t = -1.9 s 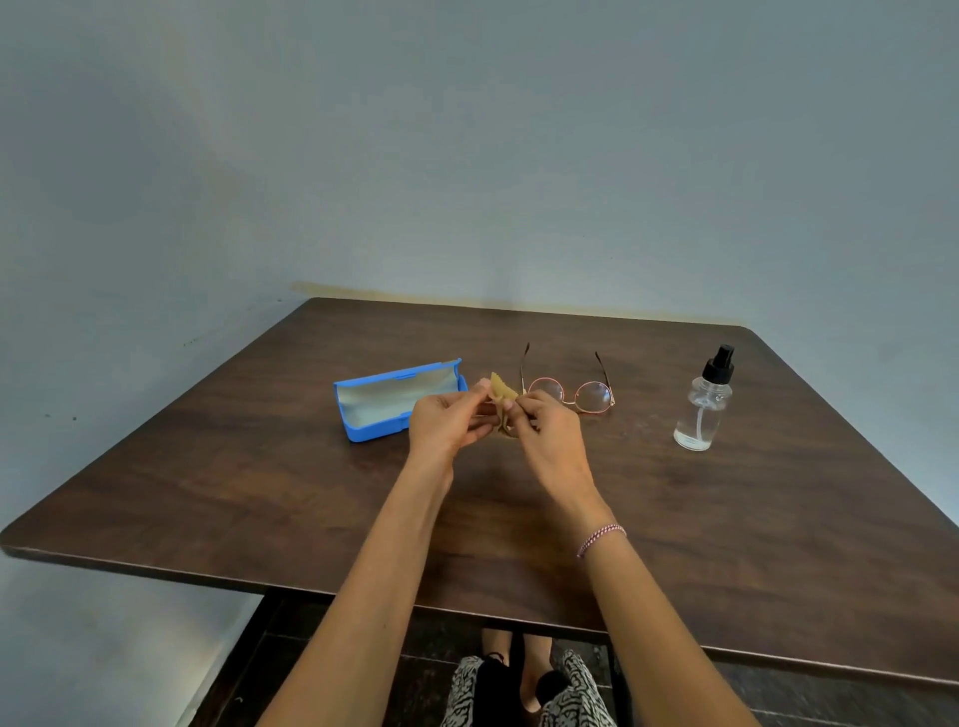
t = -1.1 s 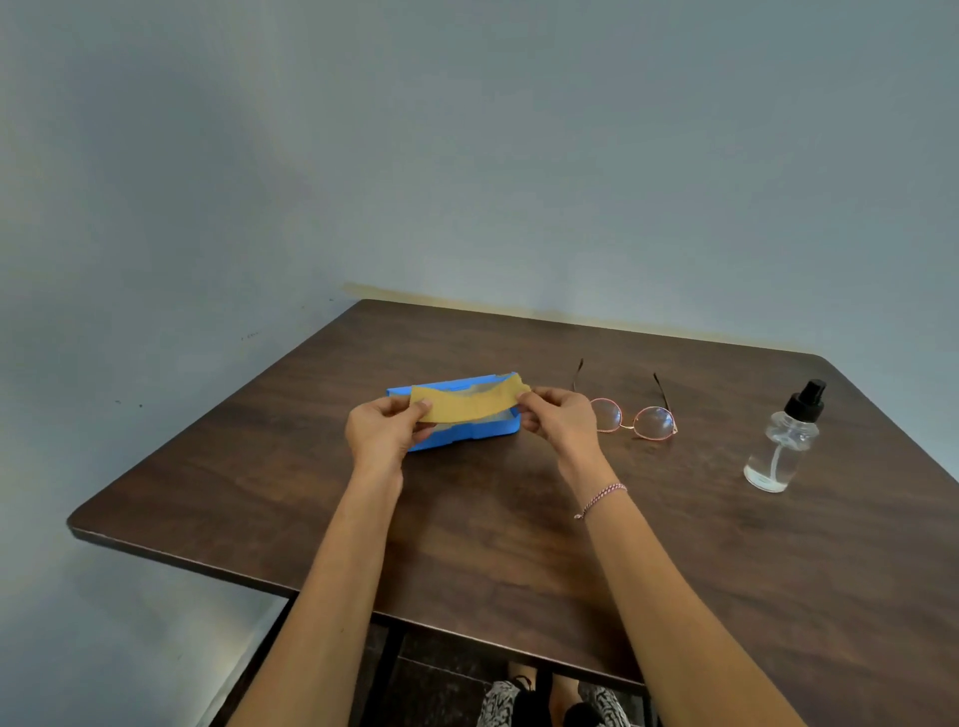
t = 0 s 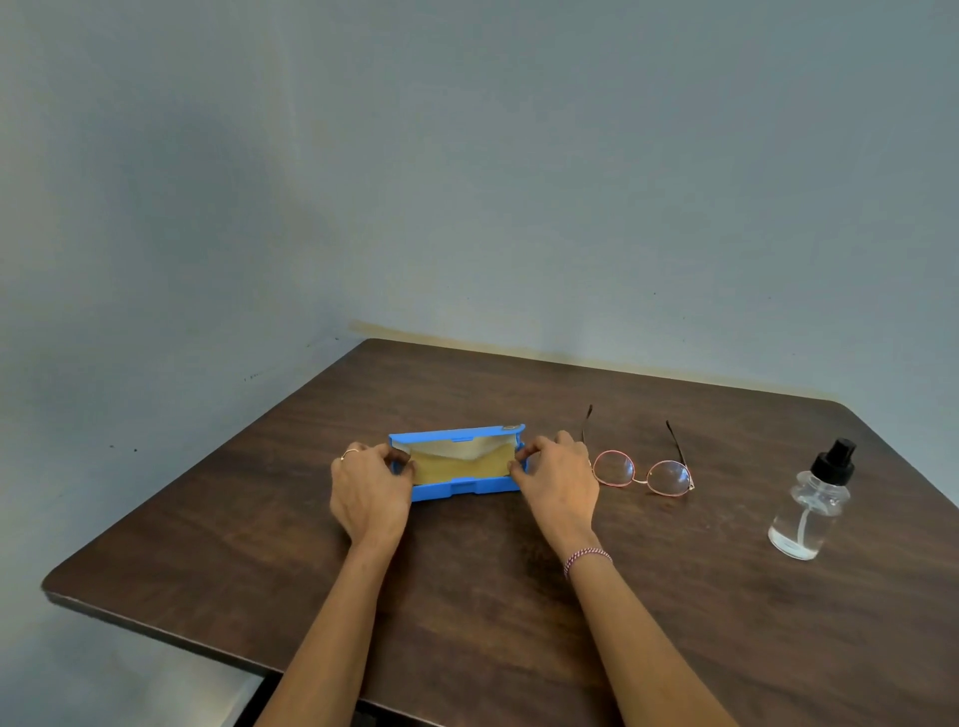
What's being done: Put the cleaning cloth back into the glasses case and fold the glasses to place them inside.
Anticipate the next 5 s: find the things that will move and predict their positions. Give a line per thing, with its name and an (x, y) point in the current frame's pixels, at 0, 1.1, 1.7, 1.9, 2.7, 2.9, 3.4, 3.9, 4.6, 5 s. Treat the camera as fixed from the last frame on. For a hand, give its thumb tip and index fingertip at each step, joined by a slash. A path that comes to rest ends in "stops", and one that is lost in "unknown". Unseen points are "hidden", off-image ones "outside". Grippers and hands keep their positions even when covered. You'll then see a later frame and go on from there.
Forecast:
round wire-frame glasses: (641, 477) (641, 477) (640, 475) (640, 478) (631, 465) (632, 465) (642, 465) (632, 451) (586, 448) (508, 472)
left hand: (411, 459)/(393, 446) (577, 439)/(573, 438) (581, 455)/(575, 445) (582, 459)/(582, 455) (579, 444)/(574, 426) (580, 444)/(577, 425) (583, 447)/(591, 427) (568, 442)/(567, 423) (527, 457)/(523, 441) (455, 483)/(451, 464)
right hand: (510, 459)/(522, 447) (664, 446)/(664, 442) (704, 474)/(695, 471) (699, 481)/(690, 477) (680, 478)/(671, 458) (683, 476)/(671, 460) (687, 475)/(697, 465) (700, 450)/(693, 456) (650, 452)/(655, 445) (564, 479)/(569, 463)

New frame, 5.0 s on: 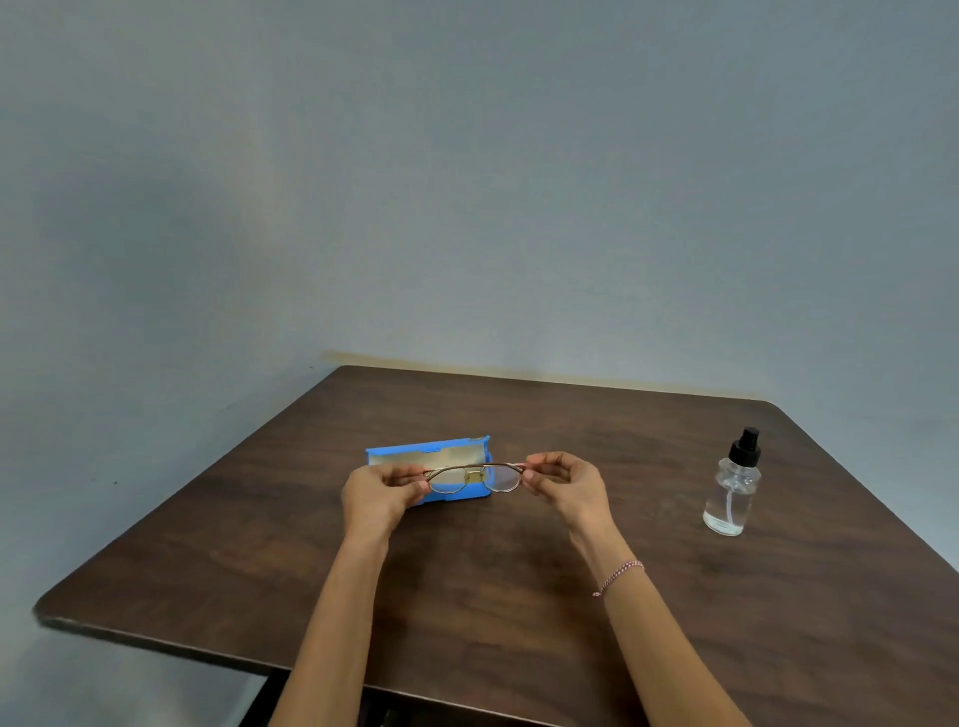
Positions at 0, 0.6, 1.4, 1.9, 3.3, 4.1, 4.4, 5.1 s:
round wire-frame glasses: (474, 475) (427, 464) (433, 477) (434, 477) hidden hidden hidden hidden
blue glasses case: (432, 472) (432, 472) (432, 472) (434, 471) (437, 481) (438, 480) (495, 466) (525, 481)
left hand: (427, 489)/(423, 473) (383, 479)/(379, 462) (387, 468)/(398, 459) (382, 429)/(376, 415) (403, 471)/(384, 451) (410, 477)/(390, 455) (466, 458)/(449, 436) (494, 459)/(466, 429)
right hand: (524, 479)/(527, 465) (478, 460)/(474, 453) (483, 468)/(471, 465) (499, 434)/(491, 424) (474, 474)/(502, 446) (475, 477)/(505, 446) (537, 467)/(565, 446) (571, 459)/(605, 448)

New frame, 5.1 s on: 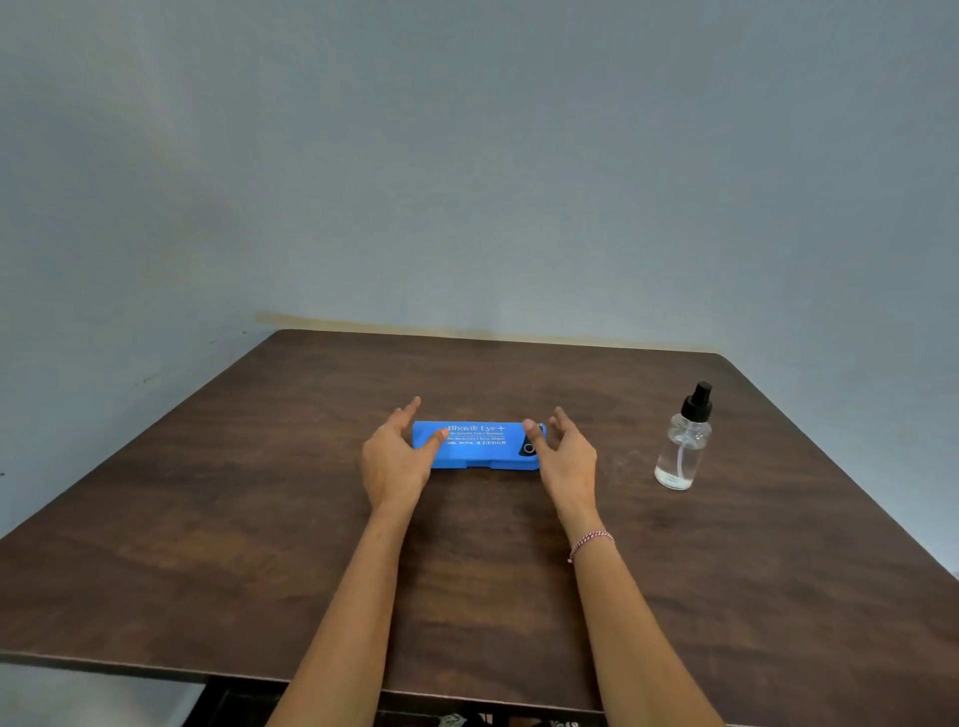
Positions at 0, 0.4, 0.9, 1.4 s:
left hand: (442, 426)/(412, 395) (552, 366)/(524, 334) (699, 405)/(675, 365) (677, 426)/(675, 399)
right hand: (524, 422)/(560, 409) (604, 359)/(625, 330) (720, 396)/(728, 363) (696, 442)/(708, 397)

